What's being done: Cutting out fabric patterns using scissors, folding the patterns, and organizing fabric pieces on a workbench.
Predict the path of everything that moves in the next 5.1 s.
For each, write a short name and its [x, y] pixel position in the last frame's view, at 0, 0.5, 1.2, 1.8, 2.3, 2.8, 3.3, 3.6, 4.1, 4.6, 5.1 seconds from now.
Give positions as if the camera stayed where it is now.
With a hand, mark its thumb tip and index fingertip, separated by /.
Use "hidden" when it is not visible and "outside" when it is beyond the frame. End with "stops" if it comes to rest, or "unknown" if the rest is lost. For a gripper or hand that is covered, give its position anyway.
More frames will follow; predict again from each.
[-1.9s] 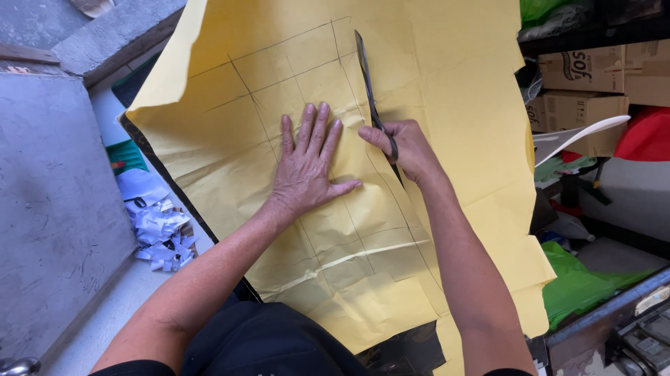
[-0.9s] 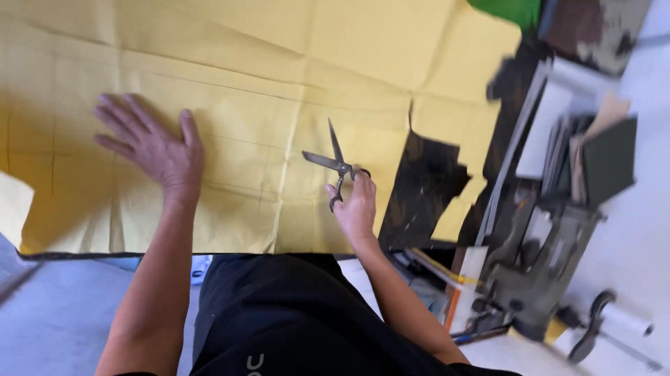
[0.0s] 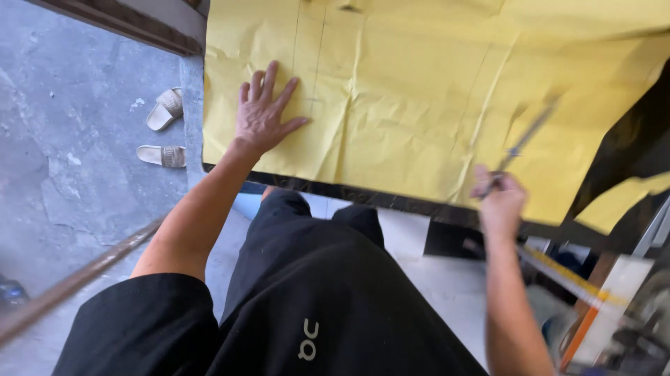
metal tailor scissors: [513, 154] [292, 216] [276, 176] [276, 148] [276, 127] [278, 102] [282, 79] [285, 64] [282, 46] [369, 124] [365, 137]
yellow paper trouser pattern: [429, 115] [409, 133] [400, 133] [402, 127] [406, 126] [410, 119] [413, 114] [414, 112] [427, 113] [436, 118] [436, 118]
large yellow paper sheet: [251, 52] [229, 84] [225, 80] [223, 71] [227, 52] [230, 37] [229, 25] [230, 9] outside outside outside
left hand: [307, 119]/[295, 78] [275, 99]/[282, 72] [269, 95]/[276, 68] [269, 94]/[274, 66] [269, 102]/[272, 72] [270, 105]/[273, 75] [270, 105]/[271, 74] [270, 105]/[273, 73] [269, 103]/[270, 72] outside outside
right hand: [481, 167]/[481, 184] [275, 238]/[287, 248] [253, 191]/[262, 206] [252, 162]/[263, 185] [250, 143]/[264, 168] [251, 115]/[265, 142] [254, 86]/[267, 114] [257, 75]/[266, 103] [254, 58]/[265, 88] [340, 147]/[351, 158] outside

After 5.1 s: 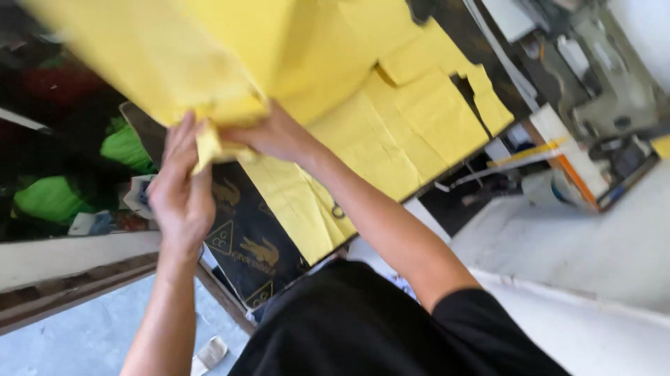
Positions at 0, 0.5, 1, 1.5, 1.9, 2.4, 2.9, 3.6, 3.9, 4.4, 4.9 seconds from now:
metal tailor scissors: [336, 209] [336, 209] [336, 209] [336, 209] [336, 209] [336, 209] [336, 209] [336, 209] [336, 209] [336, 209] [332, 183]
large yellow paper sheet: [236, 57] [387, 72] outside outside [545, 94] [485, 200] [492, 202] [449, 210] [425, 303] hidden hidden
left hand: [204, 156]/[203, 128] [285, 123]/[269, 85] outside/[458, 8] [658, 66]/[659, 57] [538, 166]/[537, 103] [506, 217]/[512, 201] [509, 215]/[496, 191] [469, 202]/[434, 202] [414, 295]/[405, 303] [411, 291]/[404, 295] [321, 186]/[315, 176]
right hand: [213, 135]/[207, 105] [319, 45]/[334, 48] [507, 20]/[525, 14] [661, 30]/outside [557, 124]/[555, 115] [557, 193]/[547, 163] [523, 194]/[496, 139] [431, 204]/[399, 192] [412, 210]/[392, 204] [420, 175]/[410, 167] [334, 197]/[341, 206]

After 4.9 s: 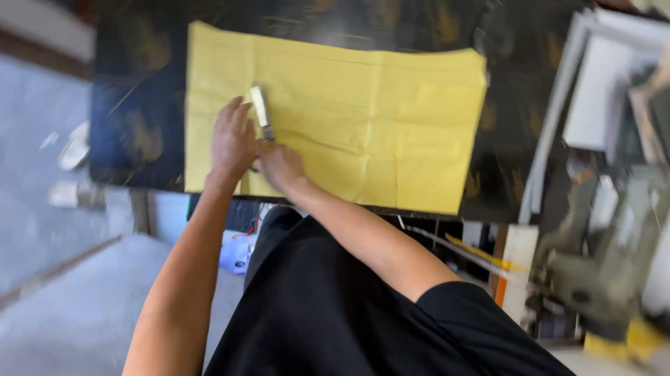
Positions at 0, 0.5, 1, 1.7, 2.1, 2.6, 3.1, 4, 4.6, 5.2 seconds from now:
metal tailor scissors: [266, 127] [346, 165] [405, 196] [403, 233] [396, 215] [394, 215] [392, 215] [386, 194] [385, 181] [379, 163]
yellow paper trouser pattern: [335, 120] [326, 110] [280, 71] [351, 145] [354, 152] [352, 156] [353, 153] [343, 148] [343, 135] [335, 125]
left hand: [249, 120]/[250, 104] [268, 101]/[276, 78] [295, 143]/[265, 125] [370, 172]/[361, 144] [371, 171]/[363, 145] [371, 170]/[362, 144] [369, 170]/[359, 144] [372, 186]/[365, 160] [359, 133]/[351, 107] [362, 137]/[357, 113]
right hand: [255, 142]/[260, 157] [348, 191]/[351, 187] [402, 223]/[401, 226] [403, 253]/[411, 263] [389, 238]/[409, 241] [388, 237]/[407, 241] [386, 235]/[405, 245] [375, 213]/[388, 224] [373, 202]/[390, 216] [367, 186]/[389, 196]

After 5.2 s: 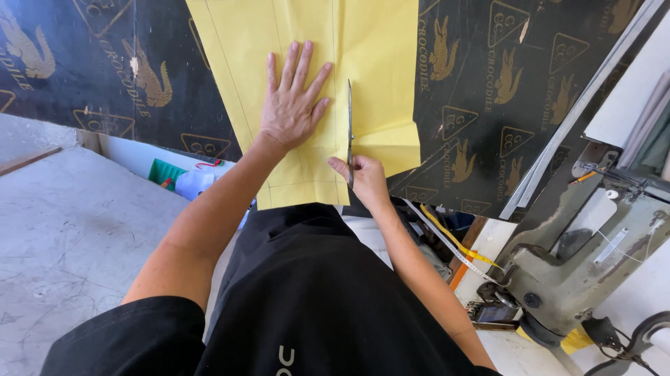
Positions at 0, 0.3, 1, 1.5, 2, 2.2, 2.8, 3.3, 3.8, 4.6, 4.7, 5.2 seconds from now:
metal tailor scissors: [350, 136] [349, 129] [349, 107] [348, 82] [349, 51] [348, 25] outside [338, 107] [335, 157] [324, 128] [324, 121] [329, 98]
yellow paper trouser pattern: [304, 68] [298, 62] [294, 35] [290, 25] outside outside outside [267, 69] [268, 26] [262, 30] [258, 27] [256, 9]
left hand: [332, 98]/[332, 59] [331, 102]/[331, 63] [338, 19]/outside [342, 20]/outside [341, 19]/outside [340, 20]/outside [341, 22]/outside [316, 180]/[309, 125] [253, 196]/[249, 174] outside outside outside
right hand: [329, 161]/[354, 178] [327, 153]/[355, 171] [326, 131]/[356, 153] [325, 108]/[353, 130] [324, 79]/[354, 103] [322, 52]/[348, 81] [322, 25]/[338, 54] [315, 125]/[328, 147] [312, 175]/[327, 190] [301, 151]/[318, 173] [300, 142]/[315, 166] [303, 119]/[321, 143]

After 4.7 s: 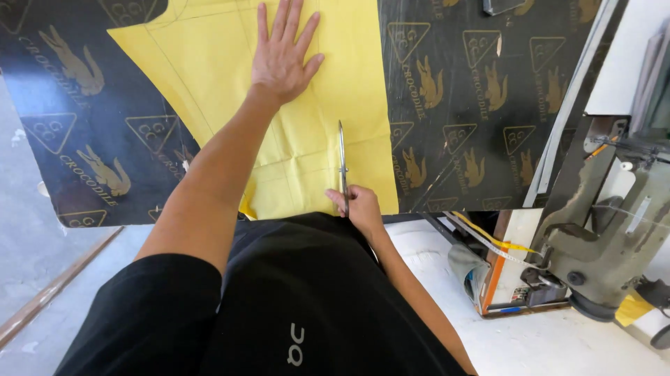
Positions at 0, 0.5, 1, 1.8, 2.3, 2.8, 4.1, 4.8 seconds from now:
metal tailor scissors: [342, 169] [341, 152] [339, 131] [338, 99] [337, 72] [337, 42] outside outside
yellow paper trouser pattern: [272, 110] [268, 98] [266, 91] [258, 71] [250, 60] [248, 51] [245, 33] [246, 34]
left hand: [326, 56]/[319, 13] [321, 36]/outside [321, 30]/outside [317, 18]/outside [319, 16]/outside outside outside outside
right hand: [326, 192]/[343, 208] [325, 173]/[344, 189] [320, 152]/[340, 170] [317, 119]/[341, 140] [314, 90]/[338, 115] [313, 58]/[337, 87] outside/[334, 22] outside

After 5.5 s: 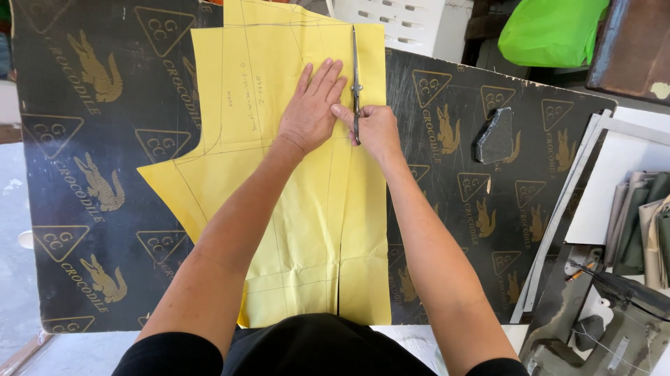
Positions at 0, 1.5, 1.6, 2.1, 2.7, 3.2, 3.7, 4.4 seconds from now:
metal tailor scissors: [356, 89] [427, 195] stops
yellow paper trouser pattern: [267, 172] [267, 230] [267, 230] [267, 230] [273, 232] [256, 216] [226, 210] [209, 308]
yellow paper strip: [366, 230] outside outside outside outside hidden hidden hidden
left hand: [339, 103]/[344, 77] [351, 358]/[351, 340] [366, 360]/[359, 340] outside outside [255, 333]/[293, 316] [236, 344]/[251, 320] outside
right hand: [332, 107]/[358, 132] outside outside/[368, 366] [365, 331]/[350, 329] [301, 312]/[292, 271] [245, 282]/[250, 237] [224, 261]/[231, 219] [290, 322]/[308, 283]

